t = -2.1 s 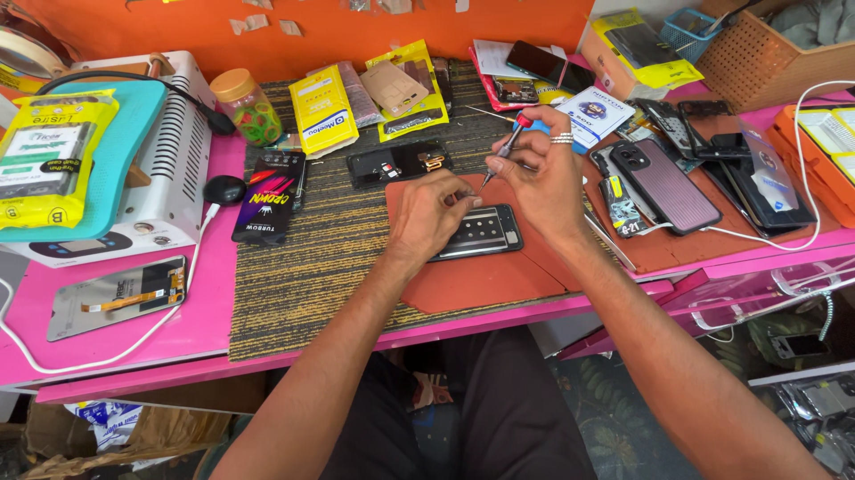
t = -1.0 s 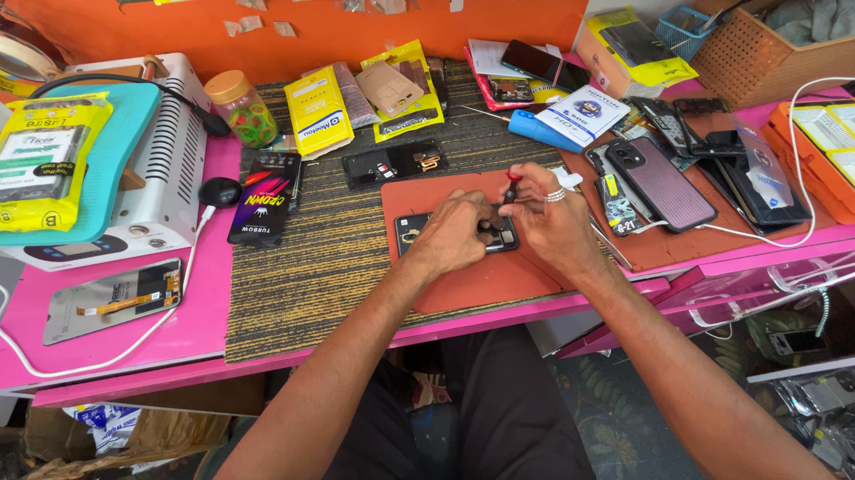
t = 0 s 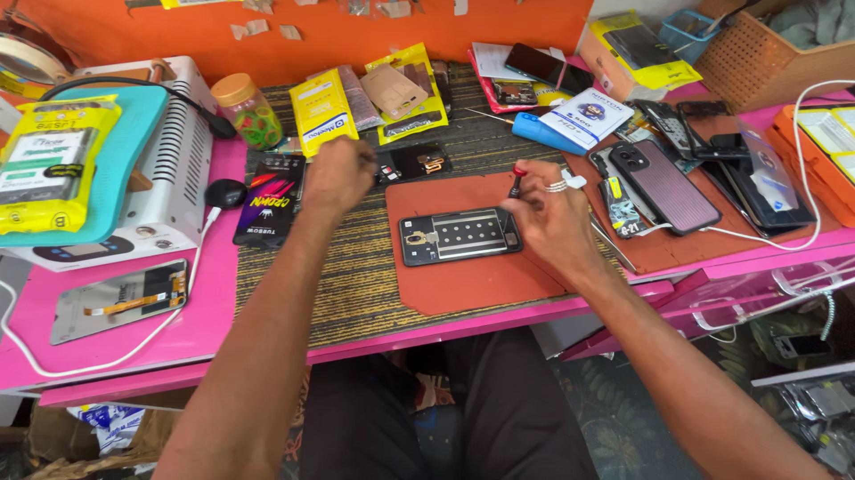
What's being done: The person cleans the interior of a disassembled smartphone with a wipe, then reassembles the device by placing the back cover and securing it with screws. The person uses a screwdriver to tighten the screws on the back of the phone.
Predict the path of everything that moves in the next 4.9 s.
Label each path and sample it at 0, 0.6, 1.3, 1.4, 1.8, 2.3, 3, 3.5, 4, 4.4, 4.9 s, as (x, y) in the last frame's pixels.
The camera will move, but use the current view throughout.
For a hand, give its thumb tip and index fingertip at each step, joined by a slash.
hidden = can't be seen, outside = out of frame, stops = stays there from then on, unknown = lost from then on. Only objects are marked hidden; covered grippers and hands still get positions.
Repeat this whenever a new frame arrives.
red-capped precision screwdriver: (514, 189) (516, 191) (513, 191) (515, 190) (531, 187) (533, 192) (531, 200) (535, 196) (526, 205) (525, 214) (522, 216)
left hand: (368, 169)/(372, 157) (326, 183)/(332, 179) (407, 183)/(395, 182) (447, 205)/(436, 202) (497, 229)/(490, 221) (504, 238)/(499, 230) (505, 245)/(493, 238) (506, 241)/(494, 235) (494, 254)/(506, 241) stops
right hand: (504, 204)/(523, 164) (500, 203)/(521, 167) (506, 202)/(518, 162) (506, 202)/(522, 163) (526, 190)/(560, 149) (524, 201)/(557, 159) (526, 212)/(545, 171) (531, 207)/(554, 167) (521, 213)/(537, 173) (523, 222)/(538, 184) (517, 227)/(536, 188)

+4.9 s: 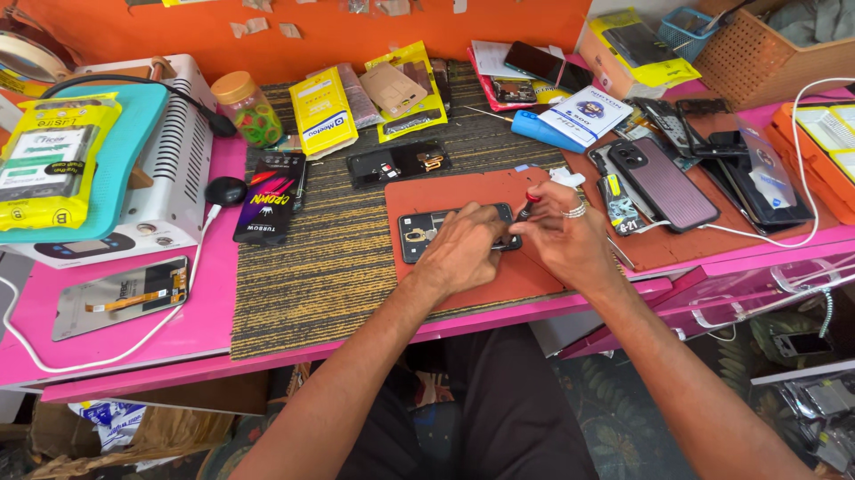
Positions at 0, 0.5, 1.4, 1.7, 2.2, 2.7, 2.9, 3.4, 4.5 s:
red-capped precision screwdriver: (521, 216) (524, 207) (523, 206) (517, 210) (532, 157) (525, 143) (523, 147) (514, 150) (527, 146)
opened black smartphone: (460, 232) (461, 233) (461, 233) (459, 235) (452, 222) (448, 215) stops
left hand: (488, 255)/(505, 235) (491, 265)/(483, 199) (490, 265)/(479, 201) (488, 264)/(479, 199) (480, 248)/(471, 181) (391, 167)/(389, 153) (347, 163)/(349, 157) (370, 161)/(358, 158) (494, 186)/(485, 182)
right hand: (516, 227)/(535, 188) (507, 225)/(529, 183) (507, 223)/(528, 182) (501, 228)/(527, 183) (520, 170)/(550, 128) (519, 140)/(558, 117) (519, 143)/(556, 119) (508, 151)/(543, 122) (519, 148)/(554, 117)

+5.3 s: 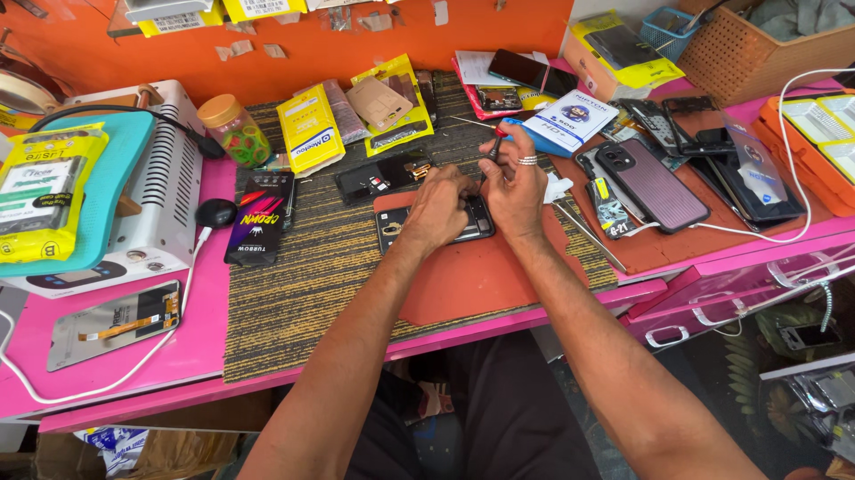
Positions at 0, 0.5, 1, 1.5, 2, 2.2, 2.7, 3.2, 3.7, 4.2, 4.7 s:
red-capped precision screwdriver: (492, 156) (486, 159) (485, 159) (473, 166) (474, 164) (475, 165) (480, 167) (479, 165) (476, 167) (484, 165) (497, 153)
left hand: (452, 207)/(474, 193) (455, 208)/(474, 194) (458, 206)/(476, 189) (454, 206)/(470, 194) (451, 204)/(465, 190) (451, 203)/(466, 192) (451, 201)/(467, 192) (451, 202)/(467, 193) (457, 203)/(469, 192) (458, 202)/(471, 190) (359, 171)/(360, 168)
right hand: (482, 162)/(504, 126) (478, 165)/(497, 128) (478, 166)/(496, 128) (470, 174)/(479, 135) (469, 172)/(485, 134) (467, 169)/(485, 134) (466, 173)/(488, 135) (468, 174)/(485, 136) (469, 176)/(482, 137) (473, 173)/(490, 137) (484, 160)/(510, 122)

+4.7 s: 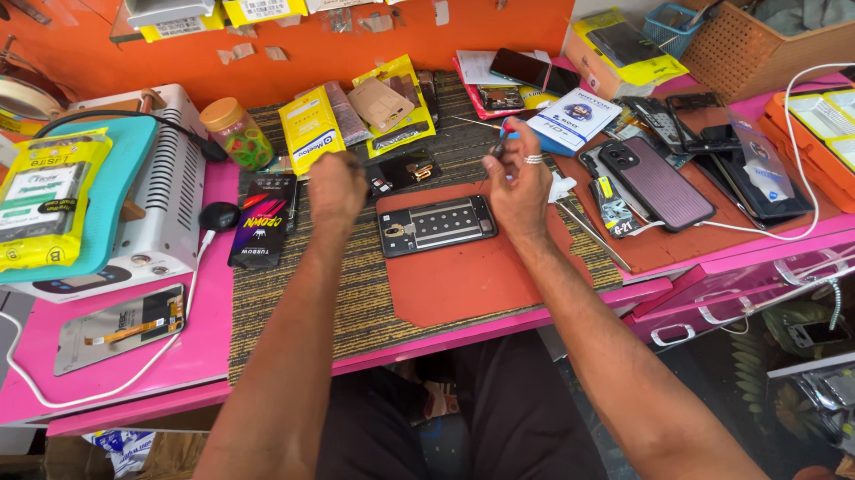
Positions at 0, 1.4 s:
left hand: (361, 170)/(362, 167) (479, 207)/(478, 201)

